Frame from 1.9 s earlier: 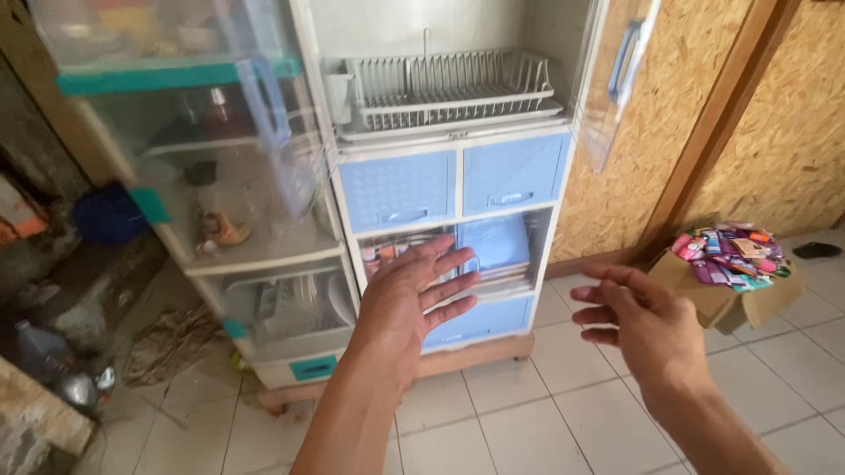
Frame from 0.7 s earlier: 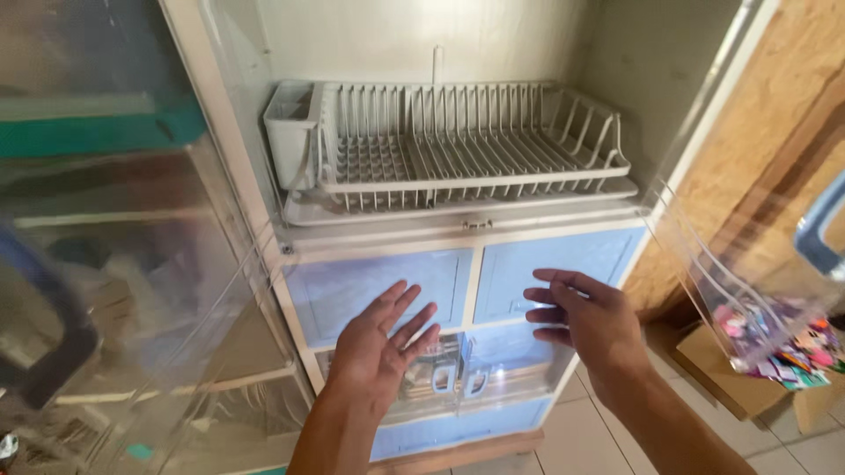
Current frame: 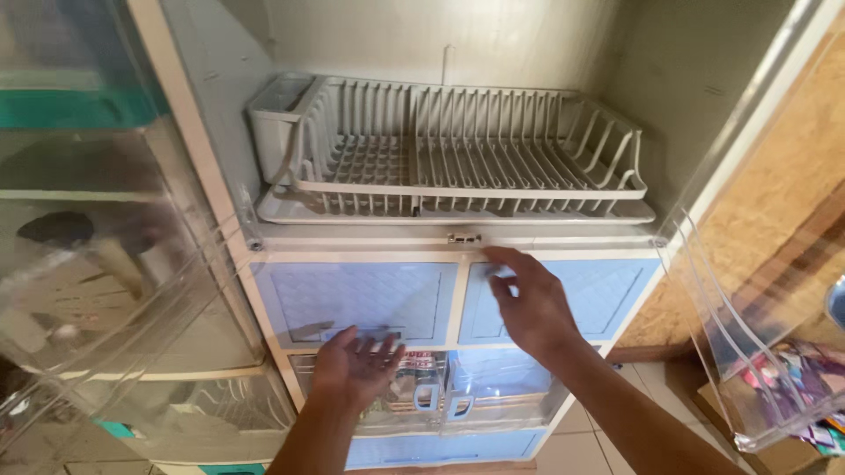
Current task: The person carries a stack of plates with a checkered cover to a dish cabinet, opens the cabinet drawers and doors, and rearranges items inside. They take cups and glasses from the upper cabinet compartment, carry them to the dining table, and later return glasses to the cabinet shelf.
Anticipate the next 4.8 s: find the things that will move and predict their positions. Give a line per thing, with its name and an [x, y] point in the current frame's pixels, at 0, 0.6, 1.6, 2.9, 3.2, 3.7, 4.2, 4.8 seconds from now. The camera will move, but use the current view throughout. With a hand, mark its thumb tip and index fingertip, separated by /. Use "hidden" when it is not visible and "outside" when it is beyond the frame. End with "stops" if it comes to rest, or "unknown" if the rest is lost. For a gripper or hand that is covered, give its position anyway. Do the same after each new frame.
blue plastic drawer: [359, 302] [345, 323] [355, 378] [368, 371] stops
blue plastic drawer: [561, 300] [561, 300] [561, 300] [561, 300] [565, 292] [601, 339] [599, 352] [595, 367]
left hand: [354, 331]/[369, 335] [350, 349]/[364, 352] [330, 384]/[313, 395] [380, 364]/[378, 352] stops
right hand: [492, 279]/[487, 253] [494, 280]/[473, 244] [492, 286]/[475, 246] [549, 300]/[539, 313] [553, 310]/[537, 311] [582, 362]/[562, 348] [588, 380]/[568, 383] [537, 281]/[530, 284]

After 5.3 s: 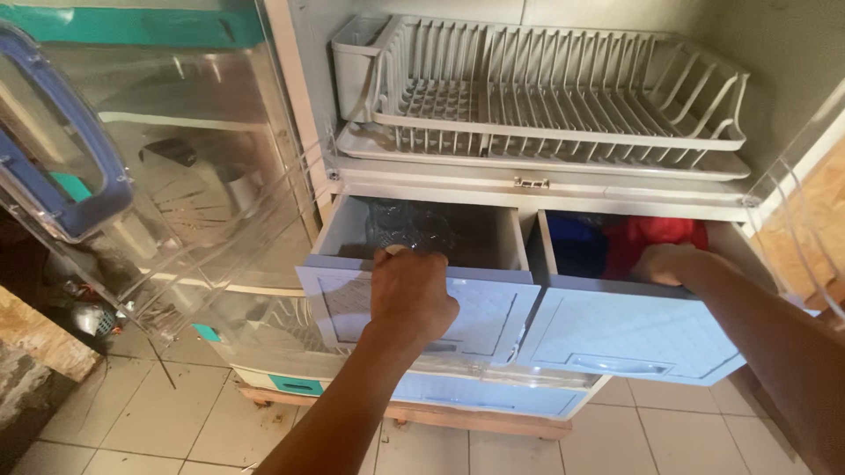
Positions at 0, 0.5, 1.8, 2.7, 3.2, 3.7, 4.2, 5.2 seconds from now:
red cloth bag: [647, 245] [620, 251] [612, 249] [640, 253] stops
left hand: [437, 297]/[438, 285] [436, 293]/[437, 284] [436, 302]/[439, 291] [421, 295]/[436, 289] [411, 300]/[422, 284] [430, 297]/[412, 297] [367, 239]/[376, 237] [370, 239]/[381, 240]
right hand: [614, 254]/[622, 245] [622, 283]/[614, 249] [628, 246]/[640, 252] [568, 325]/[578, 289] [487, 259]/[484, 238] [435, 253]/[437, 245] [457, 263]/[460, 245] [432, 257]/[442, 249]

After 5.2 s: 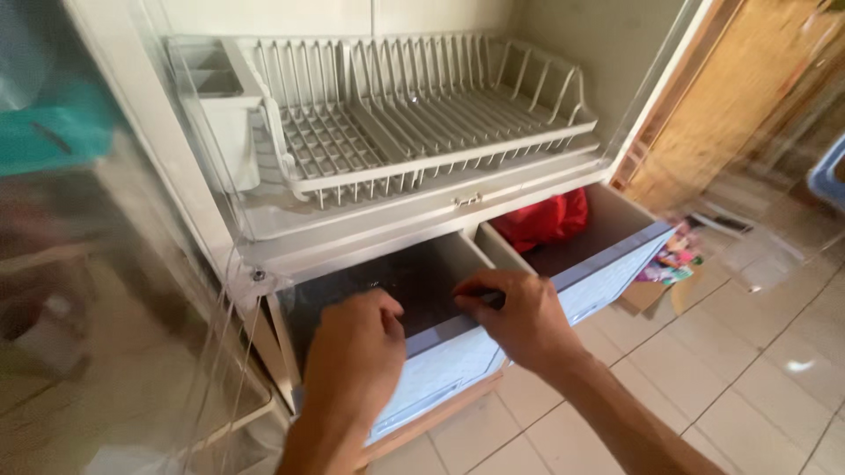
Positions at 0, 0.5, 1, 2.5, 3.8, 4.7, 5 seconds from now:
blue plastic drawer: [416, 373] [408, 366] [406, 362] [390, 364] [353, 296] stops
blue plastic drawer: [605, 274] [605, 274] [605, 274] [605, 274] [582, 285] [531, 249] [535, 242]
left hand: [388, 314]/[395, 309] [390, 317]/[394, 324] [388, 311]/[387, 328] [385, 319]/[387, 307] [404, 321]/[376, 262] [398, 318]/[375, 281] [399, 329]/[375, 291]
right hand: [463, 302]/[463, 289] [457, 304]/[459, 299] [456, 295]/[458, 289] [430, 323]/[419, 290] [481, 281]/[480, 248] [516, 264]/[527, 232] [504, 268]/[519, 229]

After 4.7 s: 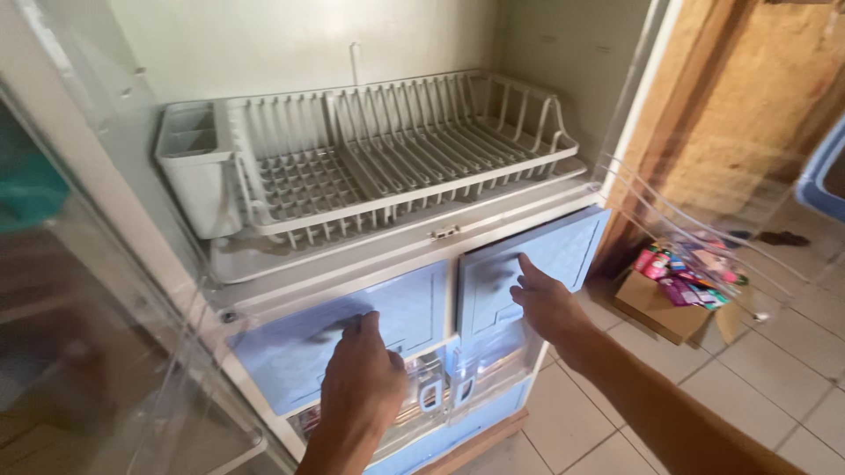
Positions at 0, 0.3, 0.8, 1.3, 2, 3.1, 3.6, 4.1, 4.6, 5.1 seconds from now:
small clear cabinet door with blue handle: [495, 363] [495, 363] [495, 363] [495, 363] [495, 363] [517, 379] [516, 384] [511, 385] [529, 403] [520, 409]
left hand: [390, 353]/[368, 317] [391, 364]/[369, 326] [422, 373]/[414, 339] [449, 409]/[445, 382] [445, 411]/[443, 385] [470, 443]/[465, 412] [472, 438]/[464, 407] [499, 430]/[475, 390] [499, 456]/[477, 405] [503, 445]/[471, 397]
right hand: [514, 290]/[527, 256] [503, 295]/[518, 253] [480, 325]/[474, 313] [462, 382]/[448, 352] [461, 399]/[448, 357] [489, 404]/[480, 375] [494, 404]/[483, 376] [499, 415]/[481, 372] [521, 438]/[511, 378] [544, 422]/[529, 401]

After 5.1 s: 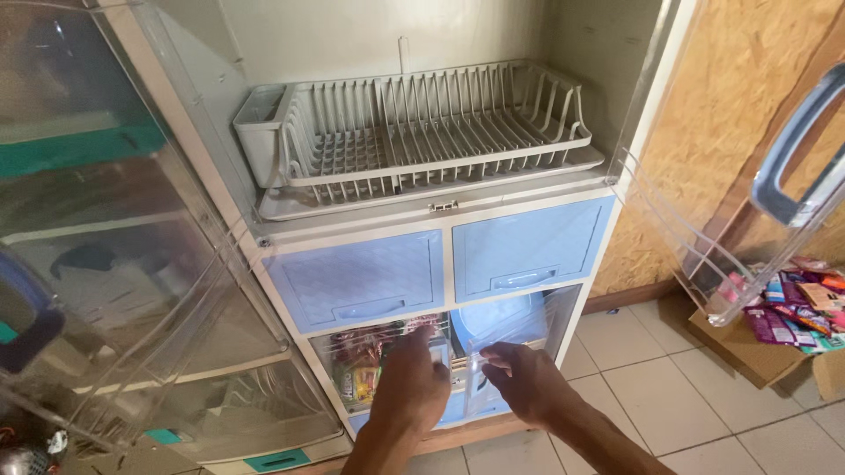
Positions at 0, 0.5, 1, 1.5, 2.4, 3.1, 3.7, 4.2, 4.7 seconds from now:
left hand: [436, 363]/[425, 326] [393, 349]/[382, 308] [267, 405]/[233, 353] [197, 422]/[142, 360] [271, 201]/[257, 133] outside outside outside outside
right hand: [486, 363]/[484, 348] [438, 312]/[428, 294] [328, 343]/[305, 323] [294, 339]/[275, 319] [314, 158]/[291, 125] outside outside outside outside

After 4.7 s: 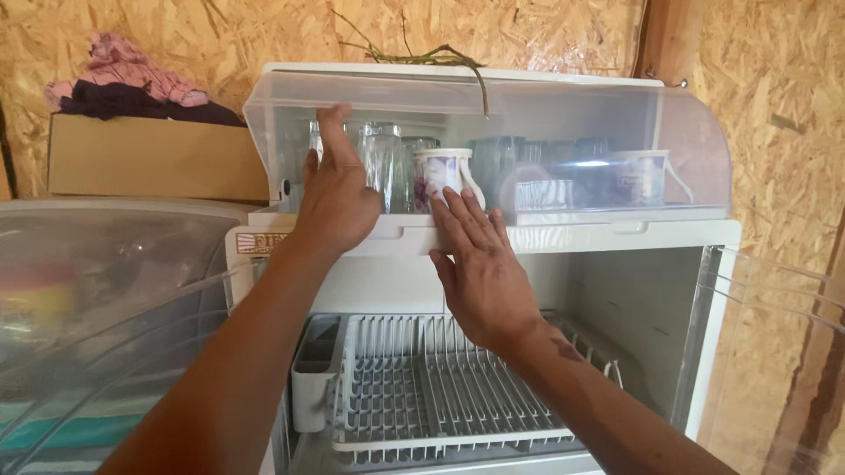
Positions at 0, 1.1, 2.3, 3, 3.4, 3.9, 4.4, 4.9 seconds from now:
clear drinking glass: [327, 152] [327, 152] [331, 159] [343, 150] [350, 149] [361, 165] stops
left hand: [364, 192]/[325, 96] [294, 171]/[255, 97] [349, 176]/[321, 172] [367, 174]/[302, 145] [373, 183]/[323, 155] [367, 210]/[342, 141] [362, 210]/[331, 139] [365, 207]/[330, 136]
right hand: [436, 253]/[442, 198] [434, 251]/[439, 199] [441, 252]/[445, 194] [442, 258]/[446, 206] [441, 263]/[446, 212] [442, 261]/[446, 215] [464, 206]/[494, 183] [463, 203]/[482, 197]

